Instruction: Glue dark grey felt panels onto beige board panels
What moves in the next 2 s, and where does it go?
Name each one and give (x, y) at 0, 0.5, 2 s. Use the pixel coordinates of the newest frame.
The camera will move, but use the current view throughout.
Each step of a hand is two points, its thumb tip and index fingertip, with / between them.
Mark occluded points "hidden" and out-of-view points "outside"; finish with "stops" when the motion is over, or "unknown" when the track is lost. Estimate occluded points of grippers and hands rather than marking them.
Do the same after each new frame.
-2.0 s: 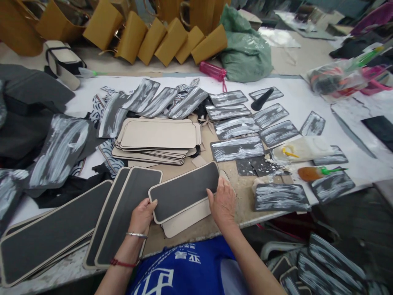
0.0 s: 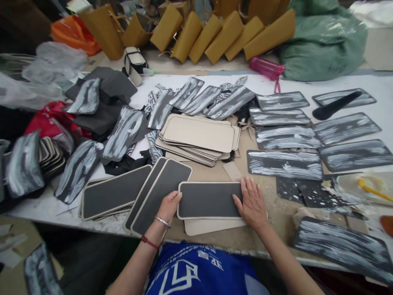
dark grey felt panel on beige board: (215, 200) (217, 202) (146, 209)
left hand: (184, 193)/(186, 196) (211, 203)/(207, 184) (115, 243)/(126, 248)
right hand: (234, 196)/(242, 180) (230, 201)/(236, 184) (175, 171)/(185, 170)

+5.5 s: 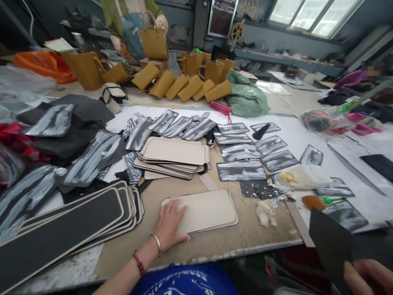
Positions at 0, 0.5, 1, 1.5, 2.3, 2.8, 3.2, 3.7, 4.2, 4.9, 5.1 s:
dark grey felt panel: hidden hidden (232, 225) (201, 213) (199, 212) stops
left hand: (187, 235)/(188, 208) (213, 209)/(215, 207) (175, 212)/(172, 217) (167, 222)/(162, 230) (162, 225)/(162, 232) (166, 223)/(162, 233) (167, 223)/(163, 232) (166, 224)/(162, 232) (163, 226)/(161, 232) (160, 225)/(158, 231) (163, 217)/(162, 212)

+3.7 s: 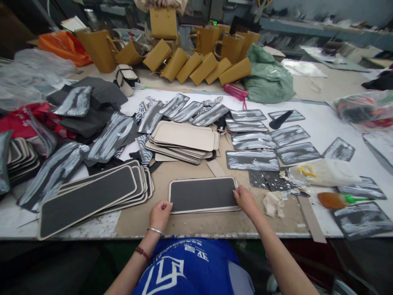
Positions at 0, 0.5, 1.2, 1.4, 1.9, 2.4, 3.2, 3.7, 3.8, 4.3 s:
left hand: (173, 202)/(170, 208) (170, 203)/(169, 209) (168, 202)/(166, 207) (171, 195)/(170, 191) (195, 193)/(192, 178) (193, 194)/(192, 180) (194, 195)/(192, 179) (195, 192)/(193, 178) (195, 192)/(193, 178) (172, 195)/(169, 188)
right hand: (235, 191)/(236, 194) (234, 191)/(237, 194) (234, 190)/(235, 194) (234, 191)/(235, 194) (235, 191)/(235, 193) (195, 194)/(199, 178) (215, 190)/(219, 173) (208, 189)/(212, 173) (202, 193)/(203, 176) (228, 185)/(233, 178)

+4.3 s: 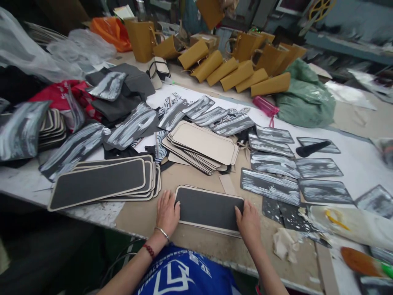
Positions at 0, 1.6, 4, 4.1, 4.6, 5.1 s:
dark grey felt panel: (209, 209) (208, 233) (105, 195) (110, 192) (66, 186) (72, 179)
beige board panel: (209, 209) (209, 230) (109, 195) (113, 192) (70, 185) (74, 179)
left hand: (177, 201)/(176, 192) (174, 201)/(177, 187) (90, 194)/(97, 190) (76, 194)/(83, 190) (19, 205)/(32, 192) (44, 188)/(40, 185)
right hand: (238, 206)/(244, 200) (256, 267)/(239, 252) unknown

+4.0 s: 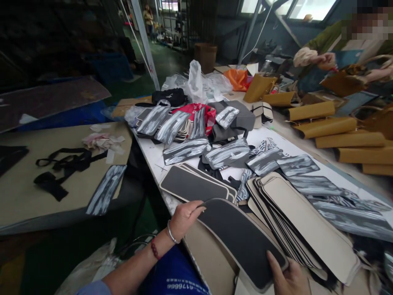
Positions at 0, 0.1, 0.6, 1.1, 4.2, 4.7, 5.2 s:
dark grey felt panel: (238, 236) (226, 224) (207, 199) (195, 188) stops
beige board panel: (238, 236) (226, 224) (207, 199) (195, 188) stops
left hand: (203, 208)/(206, 205) (193, 198)/(195, 197) (171, 187)/(180, 182) (172, 174)/(169, 169) unknown

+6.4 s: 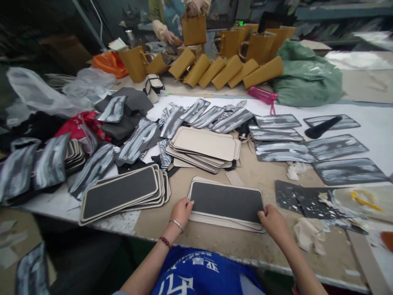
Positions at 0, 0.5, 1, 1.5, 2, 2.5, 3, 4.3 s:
left hand: (192, 202)/(190, 209) (191, 202)/(189, 209) (192, 202)/(188, 210) (192, 202)/(189, 210) (190, 203)/(187, 208) (208, 213)/(203, 189) (206, 214)/(204, 191) (212, 200)/(211, 185)
right hand: (263, 212)/(262, 214) (261, 212)/(262, 214) (263, 212)/(262, 213) (263, 212)/(263, 210) (261, 210)/(263, 211) (262, 212)/(263, 211) (263, 213)/(263, 210) (236, 198)/(243, 185)

